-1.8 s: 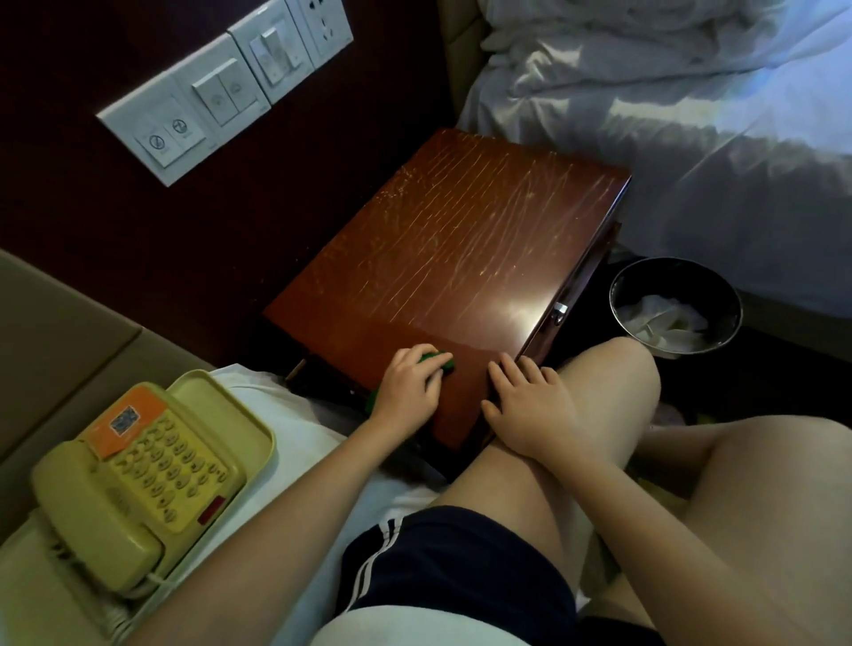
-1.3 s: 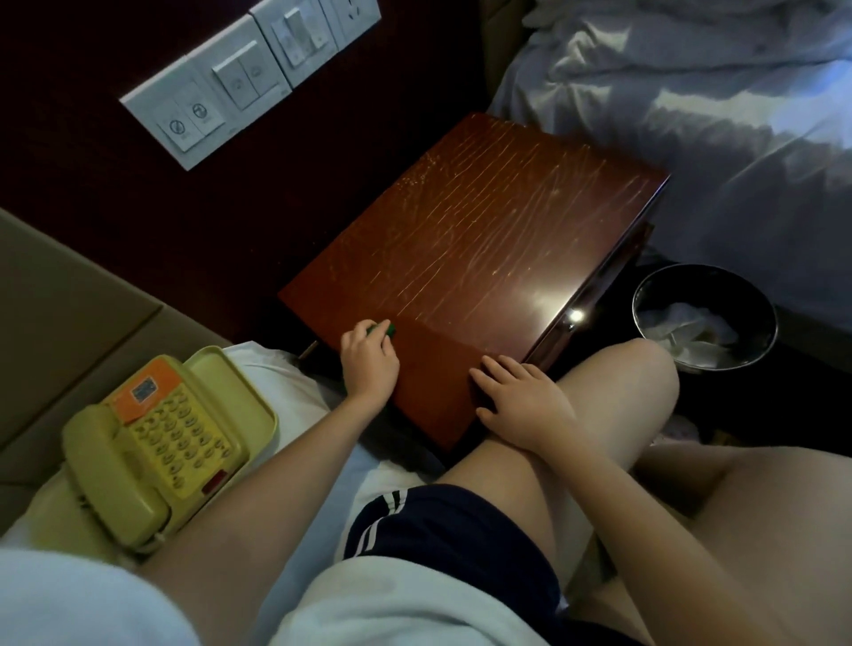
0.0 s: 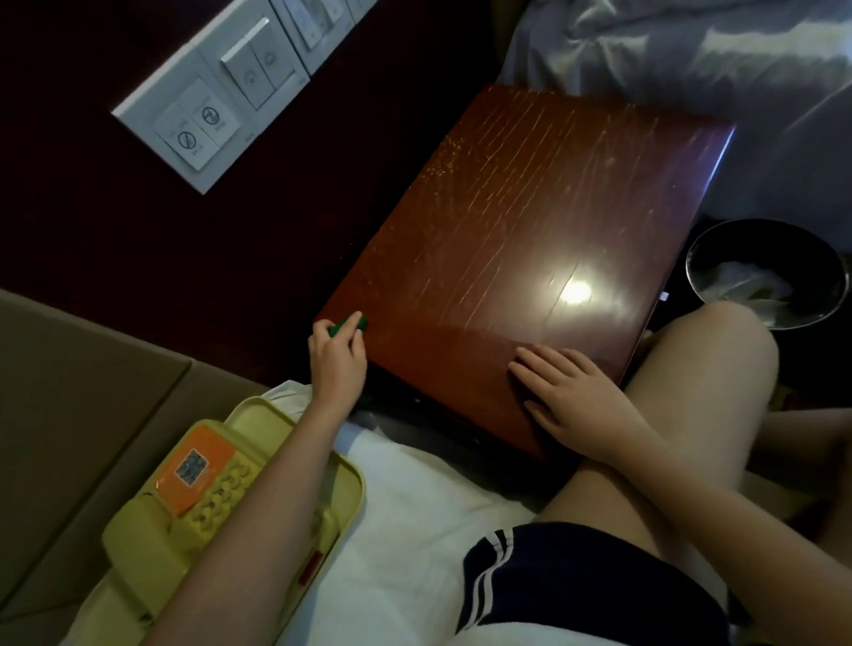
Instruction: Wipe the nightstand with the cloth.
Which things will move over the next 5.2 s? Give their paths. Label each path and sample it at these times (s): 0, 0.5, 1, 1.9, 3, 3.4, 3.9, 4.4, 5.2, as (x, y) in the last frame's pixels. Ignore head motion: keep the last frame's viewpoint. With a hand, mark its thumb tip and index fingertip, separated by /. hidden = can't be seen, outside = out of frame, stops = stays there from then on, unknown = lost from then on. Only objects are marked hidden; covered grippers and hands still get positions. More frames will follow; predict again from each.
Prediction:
green cloth: (345, 330) (325, 307) (406, 356) (356, 311) (342, 301) (396, 363) (354, 309) (339, 288) (428, 379)
left hand: (356, 330)/(355, 311) (336, 307)/(328, 286) (411, 363)/(423, 333) (366, 308)/(371, 285) (361, 289)/(371, 267) (428, 358)/(448, 330) (369, 304)/(388, 284) (357, 270)/(362, 251) (460, 373)/(484, 349)
right hand: (530, 404)/(523, 380) (529, 395)/(530, 371) (526, 399)/(520, 358) (528, 402)/(521, 361) (531, 403)/(526, 365) (533, 404)/(527, 368) (528, 392)/(518, 355) (533, 398)/(528, 382) (528, 400)/(519, 356)

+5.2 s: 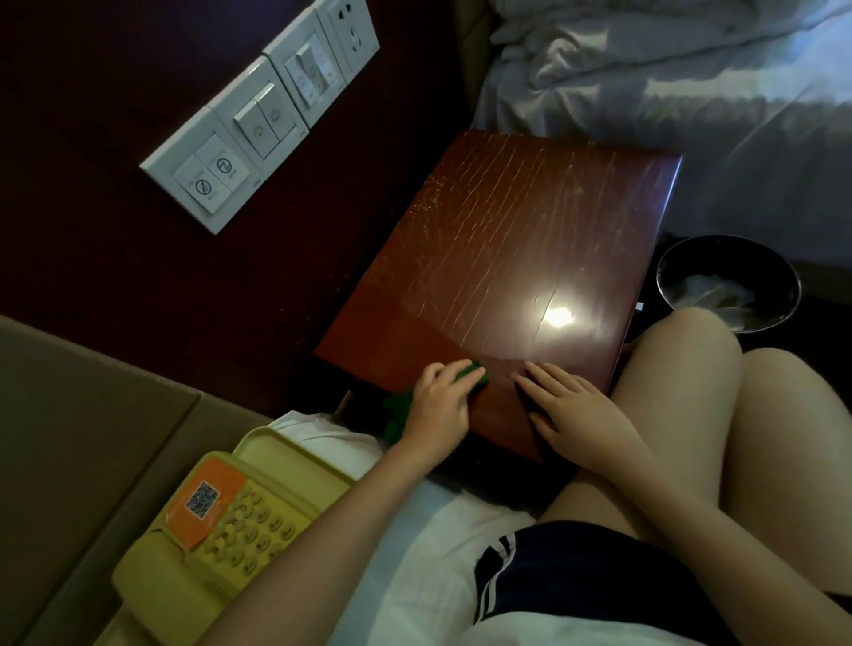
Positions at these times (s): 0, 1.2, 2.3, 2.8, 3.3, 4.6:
green cloth: (429, 397) (448, 403) (453, 379) (520, 410) (390, 348) (492, 380)
left hand: (459, 388)/(480, 365) (472, 392)/(486, 360) (473, 357)/(473, 329) (545, 409)/(552, 386) (398, 323)/(389, 301) (499, 374)/(498, 349)
right hand: (525, 408)/(513, 368) (547, 413)/(538, 371) (599, 402)/(591, 343) (566, 433)/(589, 354) (561, 444)/(594, 349) (598, 432)/(622, 356)

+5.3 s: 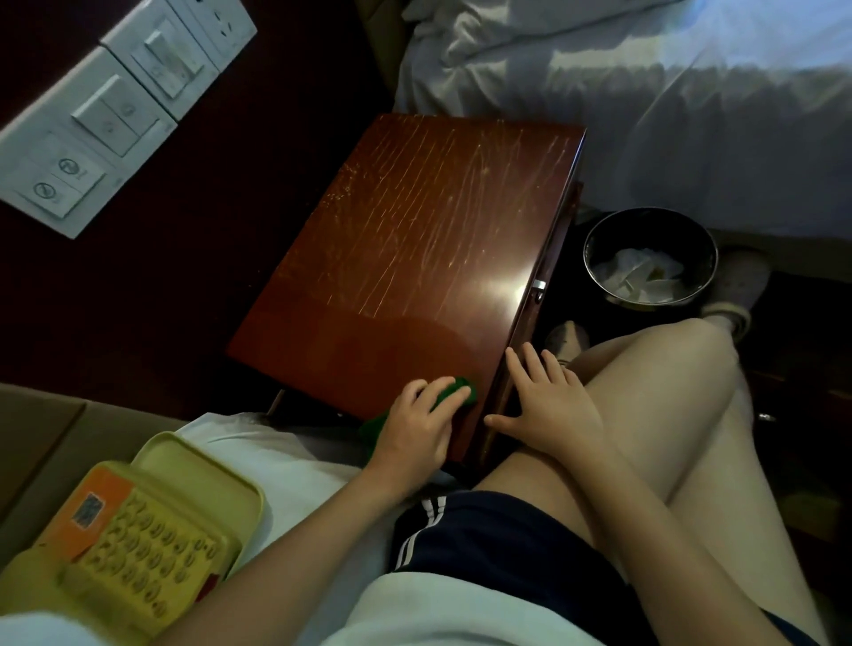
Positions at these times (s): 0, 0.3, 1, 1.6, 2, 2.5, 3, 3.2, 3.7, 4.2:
green cloth: (419, 412) (387, 382) (433, 413) (428, 377) (421, 416) (423, 374) (418, 413) (409, 399) (406, 396) (439, 425)
left hand: (444, 415)/(460, 389) (413, 362)/(418, 336) (455, 421)/(470, 392) (473, 355)/(480, 333) (462, 400)/(479, 375) (465, 340)/(471, 316) (469, 403)/(485, 379) (428, 398)/(443, 375) (449, 365)/(455, 343) (449, 440)/(473, 413)
right hand: (479, 409)/(506, 336) (479, 410)/(507, 337) (473, 411)/(507, 338) (475, 407)/(507, 334) (484, 403)/(505, 337) (492, 395)/(503, 339) (497, 386)/(508, 335) (490, 389)/(501, 335) (480, 402)/(496, 336) (477, 420)/(491, 338)

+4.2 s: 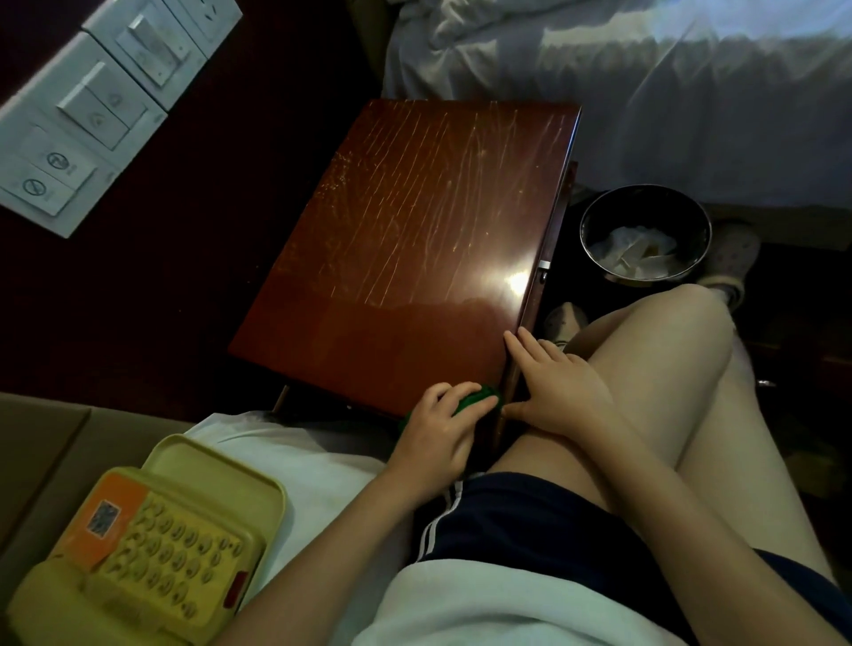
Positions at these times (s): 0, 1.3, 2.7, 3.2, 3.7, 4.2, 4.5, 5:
green cloth: (457, 409) (413, 383) (353, 361) (372, 352) (388, 366) (397, 343) (410, 373) (376, 343)
left hand: (468, 423)/(489, 395) (459, 365)/(473, 342) (374, 351)/(391, 333) (403, 313)/(405, 291) (419, 346)/(429, 324) (421, 299)/(420, 278) (453, 356)/(462, 330) (393, 302)/(389, 281)
right hand: (494, 401)/(503, 319) (485, 378)/(493, 316) (459, 372)/(461, 328) (457, 370)/(461, 326) (473, 374)/(473, 330) (490, 366)/(492, 326) stops

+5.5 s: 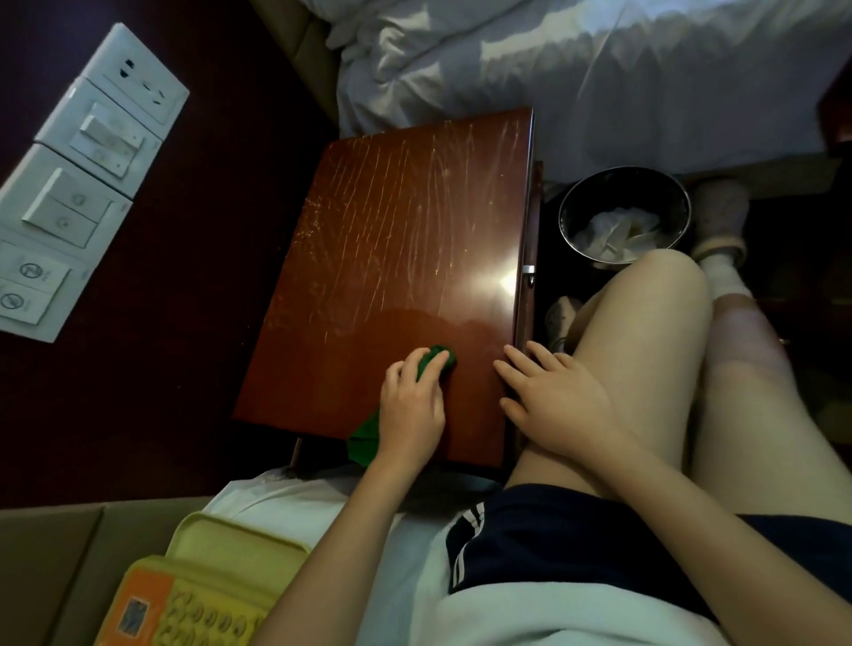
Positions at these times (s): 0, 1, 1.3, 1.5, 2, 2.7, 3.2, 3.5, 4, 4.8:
green cloth: (397, 406) (407, 413) (365, 398) (374, 385) (391, 409) (405, 370) (384, 392) (401, 367) (397, 406) (419, 381)
left hand: (431, 382)/(438, 354) (449, 390)/(460, 363) (391, 366)/(398, 342) (396, 334)/(394, 314) (433, 389)/(447, 362) (434, 326)/(436, 303) (418, 364)/(431, 344) (428, 326)/(430, 303) (438, 383)/(452, 358) (461, 364)/(478, 339)
right hand: (494, 390)/(489, 346) (481, 392)/(479, 342) (480, 389)/(477, 343) (481, 390)/(478, 344) (484, 391)/(478, 347) (480, 397)/(475, 353) (482, 400)/(475, 357) (482, 399)/(475, 355) (484, 398)/(476, 353) (482, 408)/(471, 374)

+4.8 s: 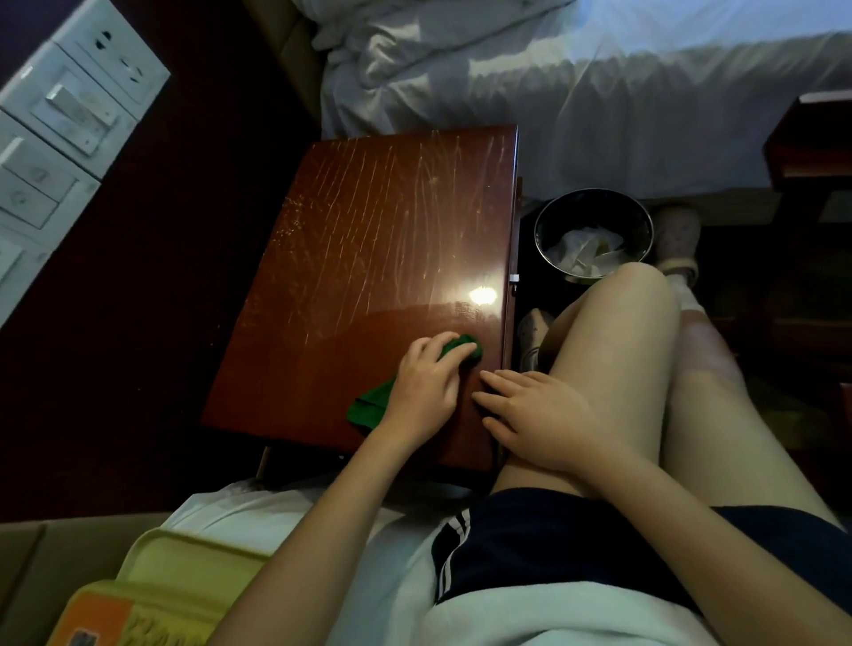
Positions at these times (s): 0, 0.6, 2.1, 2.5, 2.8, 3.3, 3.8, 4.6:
green cloth: (406, 385) (429, 342) (413, 389) (440, 442) (397, 416) (465, 448) (367, 410) (333, 397)
left hand: (450, 368)/(466, 344) (479, 325)/(495, 304) (450, 354)/(459, 328) (484, 430)/(495, 406) (410, 403)/(418, 379) (487, 462)/(501, 432) (363, 385)/(368, 360) (362, 365)/(370, 342)
right hand: (474, 411)/(461, 378) (473, 413)/(462, 391) (518, 369)/(490, 320) (528, 372)/(500, 323) (524, 382)/(492, 338) (518, 387)/(490, 347) (493, 389)/(472, 355) (454, 380)/(438, 340)

